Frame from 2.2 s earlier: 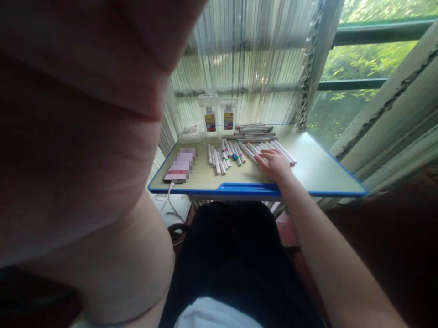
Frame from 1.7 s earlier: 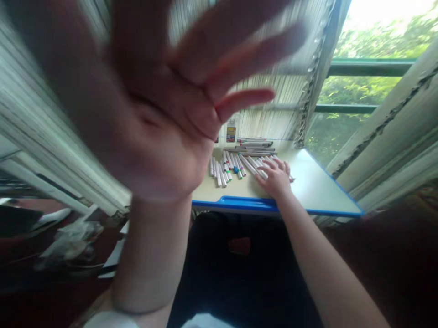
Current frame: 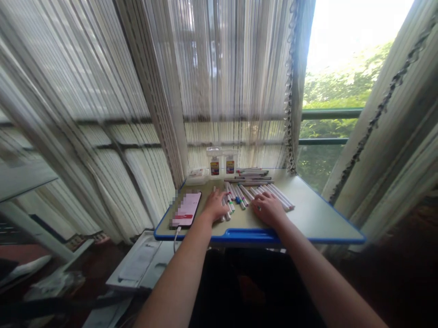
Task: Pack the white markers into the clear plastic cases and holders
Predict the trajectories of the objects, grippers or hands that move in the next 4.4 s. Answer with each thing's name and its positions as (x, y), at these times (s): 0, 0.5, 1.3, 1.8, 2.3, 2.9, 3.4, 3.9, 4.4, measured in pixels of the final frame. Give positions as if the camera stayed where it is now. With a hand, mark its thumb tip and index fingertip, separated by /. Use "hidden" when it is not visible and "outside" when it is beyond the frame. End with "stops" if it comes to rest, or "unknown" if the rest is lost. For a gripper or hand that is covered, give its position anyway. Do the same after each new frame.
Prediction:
bunch of white markers: (267, 194) (271, 194) (281, 193) (302, 186) (291, 181) (292, 183) stops
left hand: (225, 208)/(227, 194) (224, 197)/(227, 195) (230, 197)/(224, 192) (232, 199)/(227, 193) (230, 196)/(226, 195) (226, 192)/(222, 192) (206, 179)/(199, 173) (209, 186)/(206, 179) (210, 180)/(204, 176)
right hand: (254, 205)/(252, 206) (259, 204)/(257, 197) (277, 203)/(282, 196) (290, 192)/(300, 186) (281, 180)/(290, 179) (286, 179)/(293, 177) (272, 180)/(273, 174) (261, 183)/(259, 179) (238, 184)/(236, 186)

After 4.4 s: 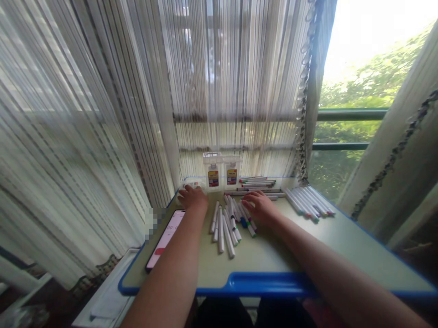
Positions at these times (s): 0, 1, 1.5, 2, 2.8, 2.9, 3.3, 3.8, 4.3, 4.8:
clear hinged plastic case: (193, 187) (196, 186) (194, 174) (240, 195) (279, 215) (280, 213) (275, 183) (277, 197) (292, 211) (288, 215)
left hand: (207, 192)/(200, 187) (206, 182)/(180, 173) (213, 188)/(185, 175) (234, 206)/(220, 196) (248, 183)/(251, 184) (244, 184)/(247, 183) (246, 186)/(244, 181) (247, 185)/(250, 187) (263, 207)/(254, 201) (245, 199)/(242, 200)
right hand: (243, 199)/(240, 200) (243, 202)/(241, 189) (242, 198)/(251, 175) unknown

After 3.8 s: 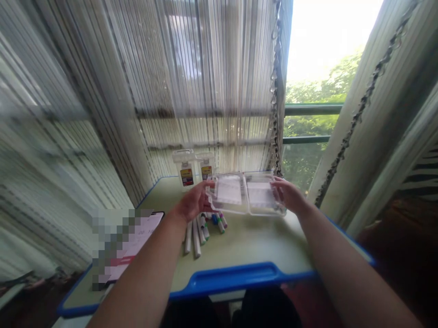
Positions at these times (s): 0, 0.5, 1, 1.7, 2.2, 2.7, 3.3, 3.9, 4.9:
clear hinged plastic case: (246, 194) (263, 207) (259, 211) (263, 213) (258, 215) stops
white marker with purple band: (224, 220) (224, 220) (224, 220) (224, 220) (222, 217) (225, 207) (238, 203) (238, 207) (231, 223)
left hand: (215, 185)/(220, 187) (232, 205)/(227, 200) (216, 200)/(215, 201) (217, 207)/(221, 205) (214, 208)/(220, 210) (220, 196)/(225, 196) (230, 190)/(229, 190) (236, 190)/(234, 193) (242, 200)/(237, 205)
right hand: (269, 185)/(265, 176) (284, 191)/(282, 188) (276, 183)/(275, 183) (237, 220)/(235, 221) (239, 215)/(236, 217) (236, 204)/(235, 207) (233, 208)/(237, 206) (235, 216)/(236, 215) (237, 226)/(235, 229)

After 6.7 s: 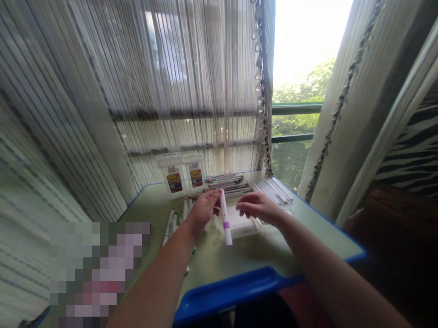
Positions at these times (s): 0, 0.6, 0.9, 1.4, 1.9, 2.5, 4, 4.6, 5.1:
clear hinged plastic case: (250, 220) (249, 218) (249, 219) (249, 222) (248, 220) (248, 246) (248, 253) stops
white marker with purple band: (225, 217) (211, 214) (214, 209) (215, 209) (221, 208) (222, 207) (227, 214) stops
left hand: (223, 190)/(222, 199) (220, 195)/(225, 194) (225, 195)/(225, 196) (227, 196)/(226, 199) (229, 197)/(230, 200) (231, 202)/(232, 199) (220, 226)/(225, 218) (215, 217)/(218, 214) (216, 216)/(220, 214)
right hand: (236, 208)/(235, 212) (249, 204)/(253, 202) (249, 210)/(254, 208) (251, 208)/(252, 205) (251, 205)/(249, 199) (260, 224)/(257, 223) (239, 210)/(235, 209) (243, 208)/(238, 209) (242, 207)/(237, 208)

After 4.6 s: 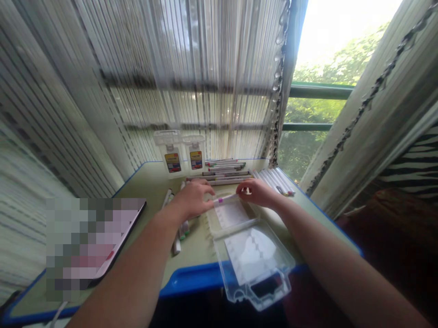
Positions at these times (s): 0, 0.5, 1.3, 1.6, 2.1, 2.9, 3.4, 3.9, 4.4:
white marker with green band: hidden hidden hidden hidden hidden hidden (211, 178) (224, 189) (216, 193)
left hand: (212, 201)/(216, 198) (214, 200)/(218, 198) (215, 200)/(217, 202) (217, 199)/(217, 198) (210, 191)/(209, 190) (204, 193)/(205, 191) (209, 186)/(207, 173) (226, 187)/(231, 182) (221, 191)/(229, 189)
right hand: (242, 195)/(237, 195) (241, 194)/(236, 195) (239, 196)/(235, 196) (240, 195)/(236, 196) (233, 195)/(230, 194) (238, 190)/(235, 192) (236, 197)/(233, 192) (235, 192)/(233, 186) (238, 185)/(232, 178)

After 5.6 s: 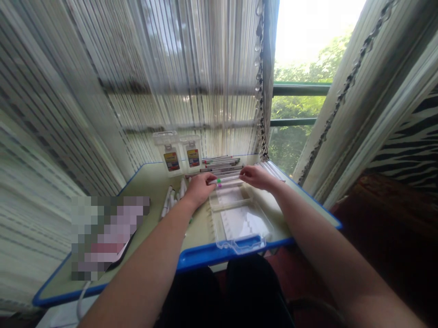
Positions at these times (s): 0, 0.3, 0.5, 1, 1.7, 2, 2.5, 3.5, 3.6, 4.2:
white marker with green band: (227, 179) (227, 183) (227, 186) (227, 187) (227, 187) stops
left hand: (215, 185)/(217, 180) (215, 187)/(216, 186) (215, 188)/(215, 188) (214, 189)/(215, 189) (213, 190)/(217, 189) (208, 185)/(215, 184) (202, 184)/(204, 182) (204, 191)/(203, 189) (204, 189)/(203, 188) (219, 183)/(226, 182)
right hand: (240, 177)/(240, 179) (241, 181)/(241, 183) (241, 184)/(241, 183) (243, 183)/(240, 184) (243, 184)/(239, 185) (244, 184)/(239, 185) (235, 184)/(230, 182) (233, 184)/(229, 184) (233, 185)/(230, 184) (229, 179)/(228, 180)

